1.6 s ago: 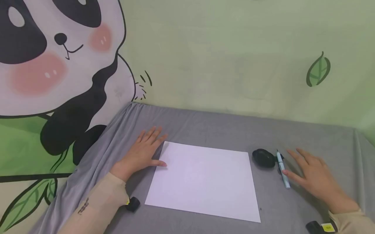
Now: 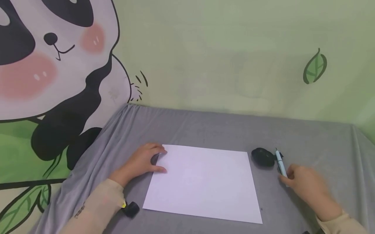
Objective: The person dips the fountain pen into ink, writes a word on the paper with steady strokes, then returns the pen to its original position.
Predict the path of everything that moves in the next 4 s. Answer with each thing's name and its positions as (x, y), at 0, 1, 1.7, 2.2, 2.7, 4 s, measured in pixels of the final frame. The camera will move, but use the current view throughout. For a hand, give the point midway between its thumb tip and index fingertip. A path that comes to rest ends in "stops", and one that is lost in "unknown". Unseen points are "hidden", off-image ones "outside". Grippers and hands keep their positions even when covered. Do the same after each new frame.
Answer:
light blue fountain pen: (282, 167) (292, 158) (299, 149) (299, 149) (307, 154) (308, 156)
right hand: (274, 174) (287, 164) (296, 153) (296, 150) (298, 149) (291, 146)

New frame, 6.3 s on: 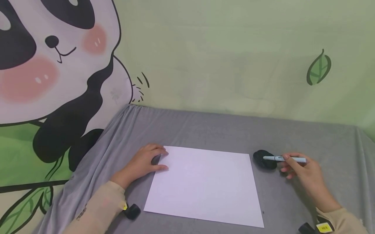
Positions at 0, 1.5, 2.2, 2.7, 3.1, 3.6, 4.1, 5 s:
light blue fountain pen: (283, 159) (283, 159) (285, 158) (289, 155) (290, 151) (288, 145) (276, 142) (249, 145)
right hand: (272, 153) (269, 156) (272, 154) (275, 150) (275, 147) (271, 143) (260, 139) (233, 143)

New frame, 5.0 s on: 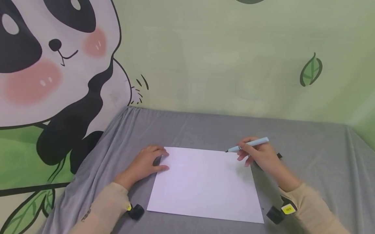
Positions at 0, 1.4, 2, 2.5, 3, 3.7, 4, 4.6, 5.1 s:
light blue fountain pen: (247, 145) (226, 160) (226, 163) (225, 163) (225, 163) (226, 163) stops
right hand: (232, 144) (209, 158) (209, 160) (208, 162) (209, 162) (211, 161) (211, 161) stops

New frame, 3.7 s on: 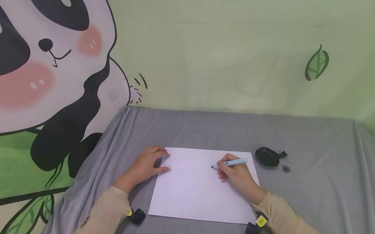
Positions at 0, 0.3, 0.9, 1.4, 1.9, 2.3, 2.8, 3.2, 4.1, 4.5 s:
light blue fountain pen: (230, 163) (231, 163) (232, 163) (233, 163) (234, 162) (234, 162) (236, 162) (237, 162) (239, 161) (240, 161)
right hand: (213, 162) (214, 161) (216, 161) (217, 160) (218, 160) (219, 160) (220, 159) (221, 159) stops

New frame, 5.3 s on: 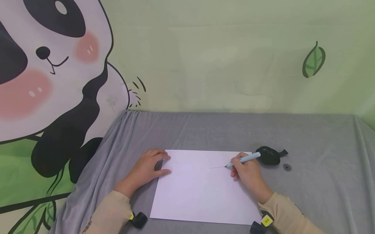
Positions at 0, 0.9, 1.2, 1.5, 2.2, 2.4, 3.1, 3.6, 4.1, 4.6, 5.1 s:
light blue fountain pen: (243, 160) (244, 160) (245, 159) (245, 159) (246, 159) (247, 159) (238, 159) (237, 158) stops
right hand: (227, 158) (228, 158) (229, 158) (229, 157) (231, 157) (230, 156) (221, 156) stops

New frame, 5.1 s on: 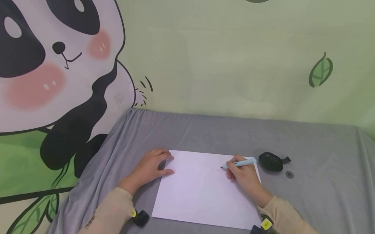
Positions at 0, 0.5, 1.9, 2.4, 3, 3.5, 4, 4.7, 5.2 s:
light blue fountain pen: (238, 164) (239, 165) (237, 169) (237, 170) (234, 172) (233, 173) (232, 173) (235, 171) (238, 168)
right hand: (222, 161) (222, 162) (221, 166) (220, 167) (218, 170) (217, 171) (216, 171) (218, 168) (221, 165)

